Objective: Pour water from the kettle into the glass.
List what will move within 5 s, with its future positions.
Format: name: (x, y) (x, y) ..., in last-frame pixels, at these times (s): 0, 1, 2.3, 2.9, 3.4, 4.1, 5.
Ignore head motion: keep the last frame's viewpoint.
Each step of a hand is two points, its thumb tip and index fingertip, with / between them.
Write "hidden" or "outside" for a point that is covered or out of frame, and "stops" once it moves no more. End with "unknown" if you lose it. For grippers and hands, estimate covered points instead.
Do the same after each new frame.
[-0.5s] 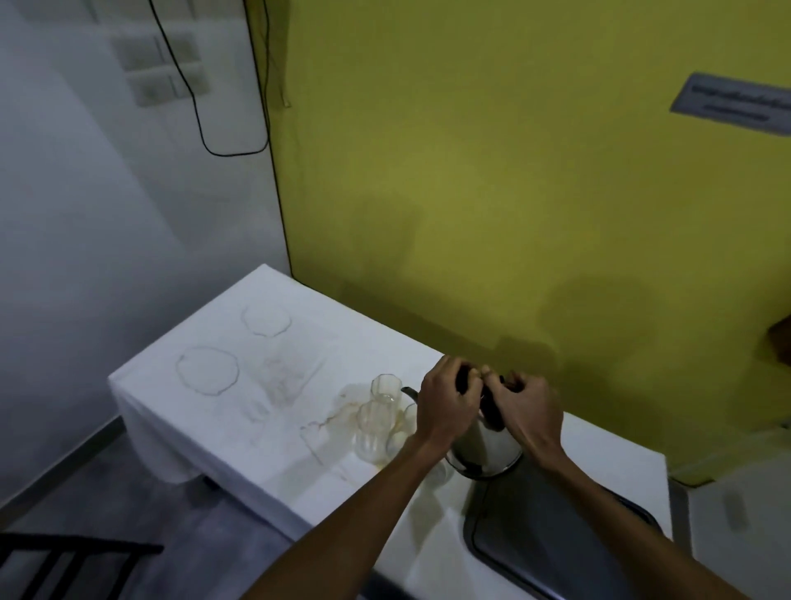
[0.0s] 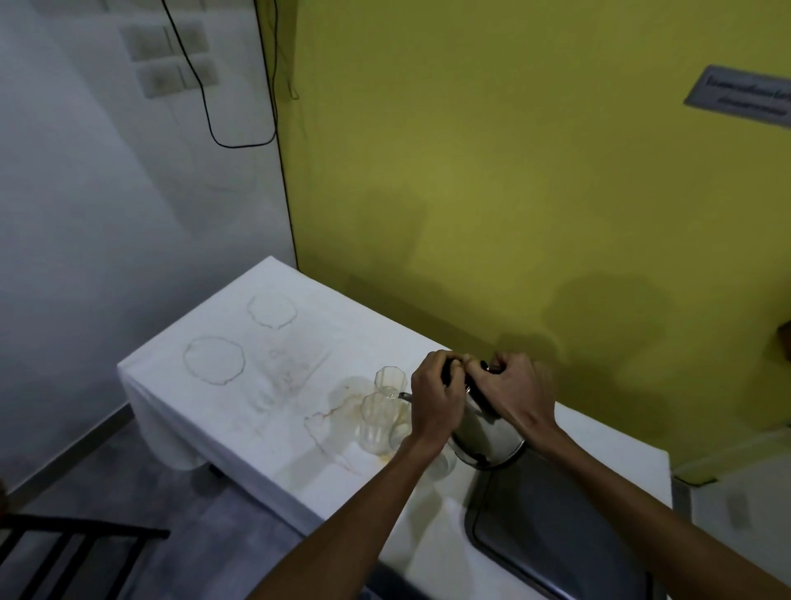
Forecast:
steel gooseneck kettle with black handle: (480, 421) (487, 411) (482, 401) stops
left hand: (453, 361)/(461, 363) (452, 355)/(462, 356) (442, 345)/(453, 347) (439, 346)/(451, 348) (437, 350)/(449, 351) (430, 354)/(443, 353) (433, 351)/(434, 335)
right hand: (471, 355)/(505, 386) (469, 347)/(503, 372) (459, 336)/(488, 360) (457, 330)/(488, 359) (468, 322)/(487, 357) (461, 320)/(480, 356) (456, 316)/(480, 350)

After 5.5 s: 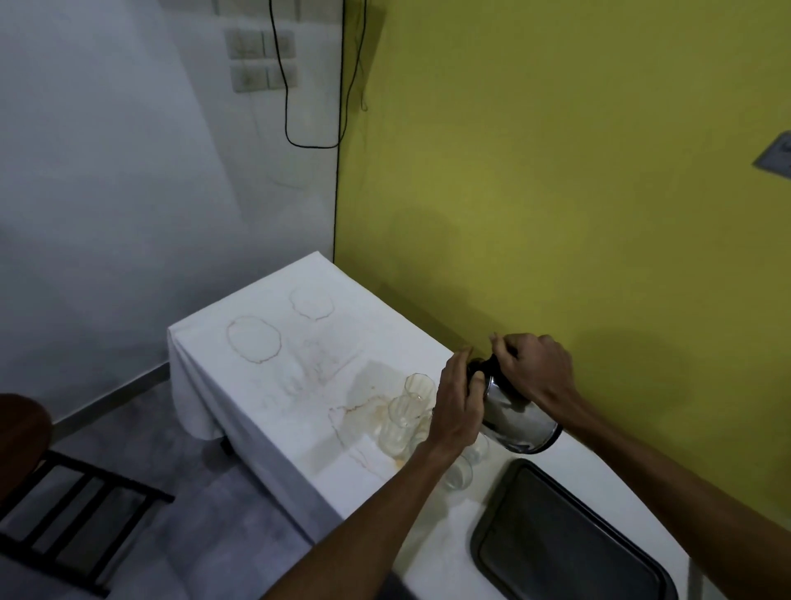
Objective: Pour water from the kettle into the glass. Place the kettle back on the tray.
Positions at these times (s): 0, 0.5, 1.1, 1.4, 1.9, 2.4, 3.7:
steel gooseneck kettle with black handle: (513, 409) (502, 399) (508, 390) (510, 390) (504, 424) (545, 473) (627, 570)
left hand: (479, 370)/(473, 347) (480, 373)/(463, 342) (486, 365)/(468, 334) (487, 366)/(469, 335) (500, 372)/(494, 350) (598, 441)/(586, 428) (655, 577)/(646, 558)
right hand: (495, 336)/(516, 368) (487, 334)/(510, 361) (496, 325)/(514, 354) (495, 326)/(515, 353) (525, 357)/(530, 394) (599, 451)/(573, 477) outside/(618, 595)

